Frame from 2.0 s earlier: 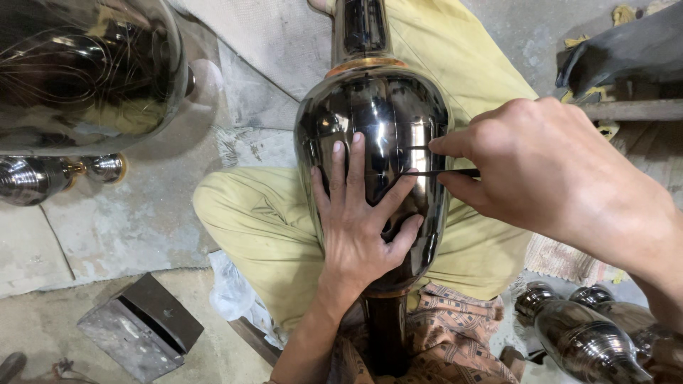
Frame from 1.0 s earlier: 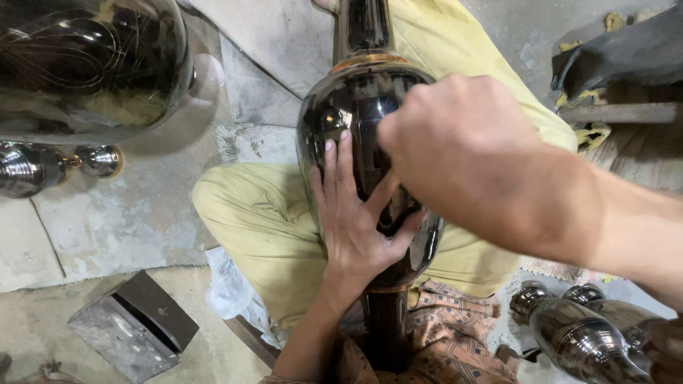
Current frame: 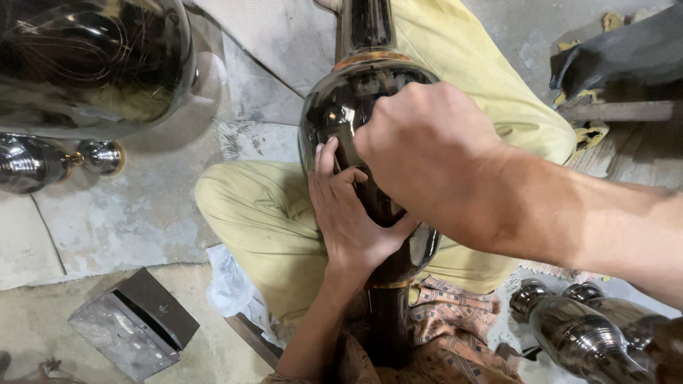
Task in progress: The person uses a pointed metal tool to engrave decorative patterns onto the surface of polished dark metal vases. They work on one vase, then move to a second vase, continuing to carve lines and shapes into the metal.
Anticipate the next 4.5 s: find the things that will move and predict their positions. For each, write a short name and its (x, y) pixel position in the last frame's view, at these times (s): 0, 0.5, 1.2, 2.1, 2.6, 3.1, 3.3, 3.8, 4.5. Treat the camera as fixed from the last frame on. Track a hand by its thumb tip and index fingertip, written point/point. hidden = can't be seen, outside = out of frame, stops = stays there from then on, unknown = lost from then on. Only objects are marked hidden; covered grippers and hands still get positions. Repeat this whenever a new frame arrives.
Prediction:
glossy black vase with orange rings: (375, 165) (385, 165) (386, 166) stops
black two-pronged metal divider: hidden (440, 147) hidden hidden hidden hidden (480, 115) (470, 101) (486, 178)
left hand: (423, 204)/(362, 174) (431, 212)/(366, 148) (422, 221)/(392, 149) (424, 217)/(360, 145) (424, 217)/(359, 145) (425, 221)/(356, 147) (414, 218)/(338, 142) (332, 194)/(291, 145) (431, 222)/(403, 178)
right hand: (408, 158)/(414, 156) (453, 130)/(484, 134) (452, 115)/(472, 117) (461, 117)/(477, 123) (453, 121)/(466, 127) (462, 123)/(469, 126) (475, 140)/(461, 108) (466, 102)/(454, 98) (482, 189)/(489, 150)

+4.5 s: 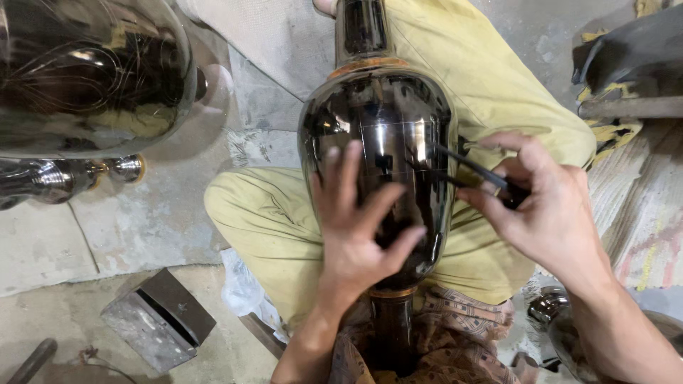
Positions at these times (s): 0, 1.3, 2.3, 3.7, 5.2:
black two-pronged metal divider: (478, 178) (472, 178) (462, 166) (428, 146) hidden
left hand: (419, 223)/(391, 178) (423, 222)/(422, 179) (423, 223)/(418, 171) (423, 226)/(407, 163) (425, 216)/(361, 168)
right hand: (474, 189)/(481, 150) (469, 200)/(469, 165) (466, 185)/(459, 150) (446, 154)/(489, 163) (426, 161)/(437, 165)

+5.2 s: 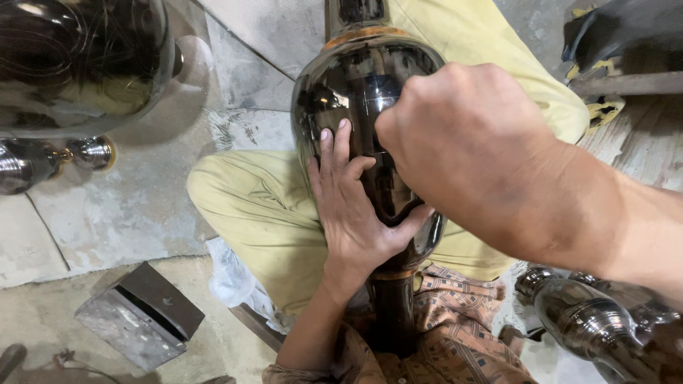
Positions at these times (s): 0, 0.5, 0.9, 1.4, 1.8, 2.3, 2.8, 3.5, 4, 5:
glossy black vase with orange rings: (372, 149) (384, 148) (390, 147) (391, 147) (387, 145) (388, 145) (391, 154) (370, 156) (381, 155) (382, 151)
black two-pronged metal divider: hidden (460, 123) hidden hidden hidden (427, 121) (509, 77) (481, 92) (503, 160) (497, 160)
left hand: (432, 203)/(369, 154) (434, 207)/(371, 141) (437, 209)/(373, 138) (438, 208)/(373, 137) (437, 207)/(370, 136) (436, 207)/(371, 135) (390, 185)/(312, 116) (290, 170)/(288, 136) (438, 209)/(427, 178) (440, 206)/(438, 162)
right hand: (440, 144)/(452, 148) (471, 128)/(498, 121) (487, 85)/(506, 101) (482, 82)/(507, 98) (479, 82)/(504, 93) (485, 88)/(503, 94) (472, 103)/(474, 67) (473, 103)/(456, 94) (491, 177)/(505, 136) (491, 178)/(492, 146)

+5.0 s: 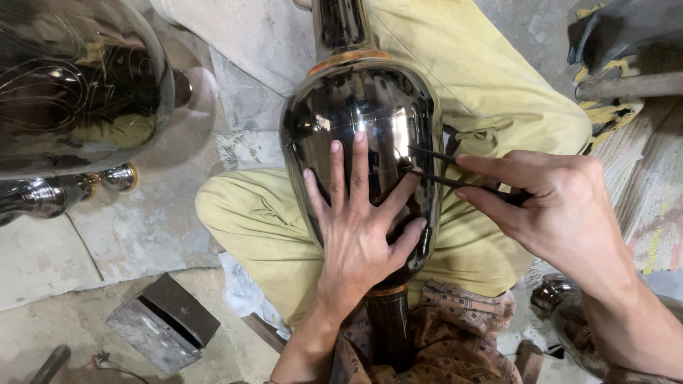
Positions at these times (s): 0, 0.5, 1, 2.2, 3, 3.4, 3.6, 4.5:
black two-pronged metal divider: (470, 176) (467, 175) (458, 158) (408, 145) (405, 145) (404, 144) (403, 144) (409, 136)
left hand: (422, 221)/(418, 178) (422, 220)/(416, 178) (421, 220)/(415, 175) (383, 211)/(354, 189) (382, 206)/(338, 177) (382, 206)/(338, 176) (381, 209)/(336, 173) (383, 210)/(338, 163)
right hand: (465, 194)/(464, 163) (463, 192)/(463, 161) (460, 178)/(456, 145) (436, 139)/(469, 150) (435, 162)/(434, 159) (429, 150)/(440, 158) (427, 144)/(456, 154) (452, 109)/(451, 129)

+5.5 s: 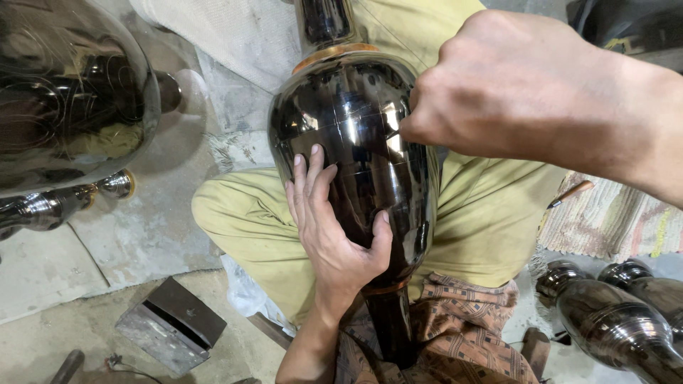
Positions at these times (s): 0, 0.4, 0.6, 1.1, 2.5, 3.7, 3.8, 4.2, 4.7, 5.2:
black two-pronged metal divider: (396, 135) (445, 128) (479, 67) (453, 90) (463, 169) (462, 169) (462, 168) (445, 150) (445, 142) (411, 139)
left hand: (382, 211)/(329, 163) (382, 212)/(329, 164) (332, 185)/(275, 141) (275, 177)/(289, 154) (414, 215)/(411, 172) (415, 215)/(409, 171) (414, 215)/(409, 171) (412, 216)/(407, 167) (412, 214)/(406, 165) (405, 212)/(382, 163)
right hand: (431, 107)/(454, 107) (471, 126)/(437, 114) (450, 94)/(447, 74) (439, 100)/(430, 89) (459, 188)/(458, 155) (458, 189)/(454, 151) (458, 189)/(454, 151) (453, 172)/(443, 141) (453, 159)/(436, 130) (425, 154)/(465, 145)

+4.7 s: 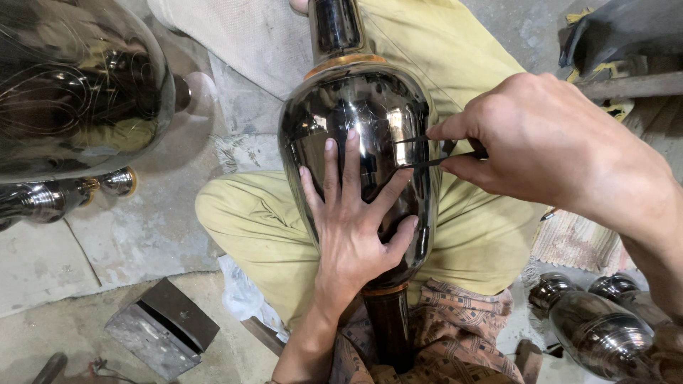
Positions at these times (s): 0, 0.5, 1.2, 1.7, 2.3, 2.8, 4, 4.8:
black two-pronged metal divider: (446, 149) (415, 145) hidden hidden (428, 146) hidden hidden (469, 94)
left hand: (413, 219)/(409, 171) (407, 216)/(386, 168) (385, 205)/(334, 175) (387, 206)/(333, 170) (389, 213)/(354, 156) (389, 212)/(356, 157) (386, 212)/(353, 156) (339, 183)/(284, 132)
right hand: (454, 165)/(438, 138) (429, 159)/(466, 152) (412, 163)/(420, 163) (408, 149)/(425, 158) (453, 130)/(455, 132) (442, 117)/(463, 117) (444, 121)/(469, 123) (442, 112)/(443, 90)

